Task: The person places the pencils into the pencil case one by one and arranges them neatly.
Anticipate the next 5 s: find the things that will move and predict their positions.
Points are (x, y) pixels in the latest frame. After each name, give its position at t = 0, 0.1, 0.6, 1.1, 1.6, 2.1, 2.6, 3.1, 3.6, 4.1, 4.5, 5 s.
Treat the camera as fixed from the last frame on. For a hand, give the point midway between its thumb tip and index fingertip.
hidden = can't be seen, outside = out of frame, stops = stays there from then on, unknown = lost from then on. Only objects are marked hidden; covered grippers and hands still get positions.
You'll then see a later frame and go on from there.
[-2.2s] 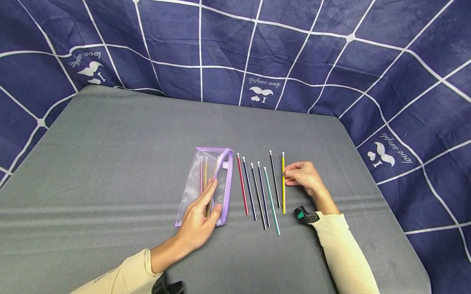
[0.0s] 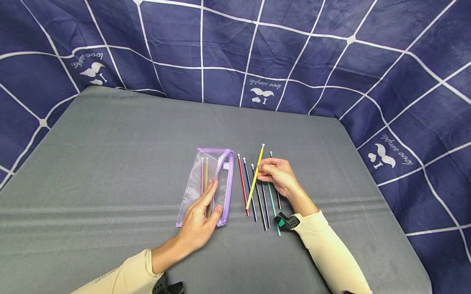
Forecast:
yellow pencil: (255, 176) (253, 177) (244, 177) (232, 183) (227, 184) (221, 188) (211, 188) stops
right hand: (258, 168) (256, 168) (247, 169) (233, 174) (226, 179) (223, 179) (224, 177) (237, 172) (264, 160) (276, 165) (272, 172) (273, 173)

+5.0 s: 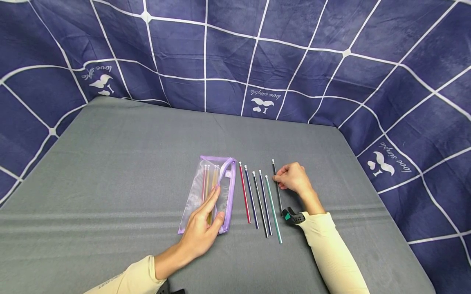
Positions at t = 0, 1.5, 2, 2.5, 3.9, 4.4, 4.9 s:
black pencil: (277, 188) (277, 179) (273, 179) (270, 179) (253, 184) (248, 186) (243, 187)
right hand: (274, 179) (276, 170) (274, 169) (272, 170) (258, 175) (252, 177) (247, 179)

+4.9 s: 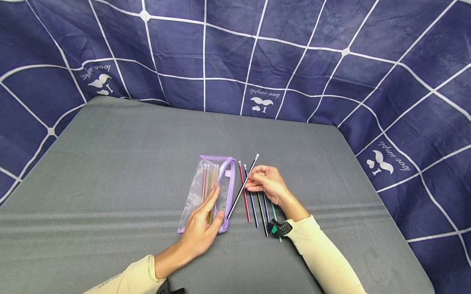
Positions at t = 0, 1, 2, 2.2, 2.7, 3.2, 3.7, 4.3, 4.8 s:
black pencil: (243, 186) (230, 192) (217, 195) (217, 195) hidden hidden hidden hidden hidden
right hand: (247, 178) (229, 185) (225, 189) (226, 188) (230, 185) (240, 179) (253, 174) (266, 179) (267, 192)

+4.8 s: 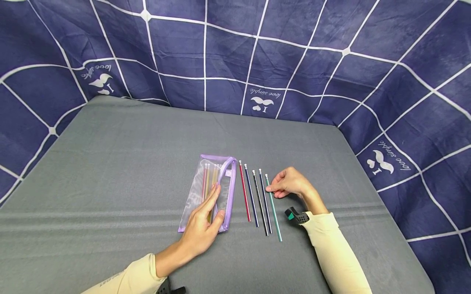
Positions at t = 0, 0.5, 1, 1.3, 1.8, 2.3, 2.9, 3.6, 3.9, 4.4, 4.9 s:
teal pencil: (274, 207) (275, 207) (276, 206) (277, 203) (273, 195) (267, 188) (259, 185) (246, 186) (242, 189) (233, 191) (227, 193)
right hand: (267, 192) (268, 193) (269, 190) (270, 187) (271, 179) (270, 173) (265, 171) (254, 172) (248, 176) (237, 179) (229, 182)

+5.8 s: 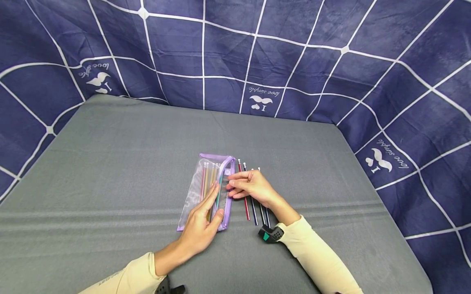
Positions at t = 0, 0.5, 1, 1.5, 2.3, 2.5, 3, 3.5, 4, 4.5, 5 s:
dark blue pencil: (267, 214) (267, 214) (267, 214) (267, 214) (267, 214) (264, 201) (265, 201) (268, 200) (272, 194) (267, 184) (256, 182)
right hand: (225, 184) (232, 178) (253, 167) (261, 174) (258, 187) (258, 188) (259, 188) (262, 186) (268, 179) (267, 170) (261, 168)

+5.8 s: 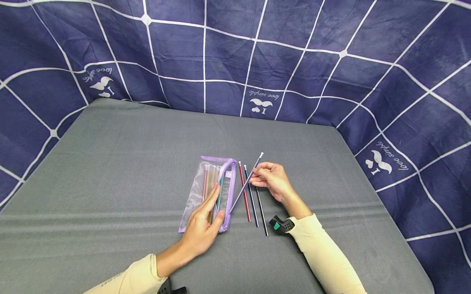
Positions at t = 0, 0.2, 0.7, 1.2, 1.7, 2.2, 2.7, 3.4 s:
dark blue pencil: (247, 183) (243, 185) (236, 189) (231, 192) (229, 193) (222, 195) stops
right hand: (253, 172) (250, 174) (241, 179) (234, 182) (229, 184) (224, 188) (229, 182) (253, 174)

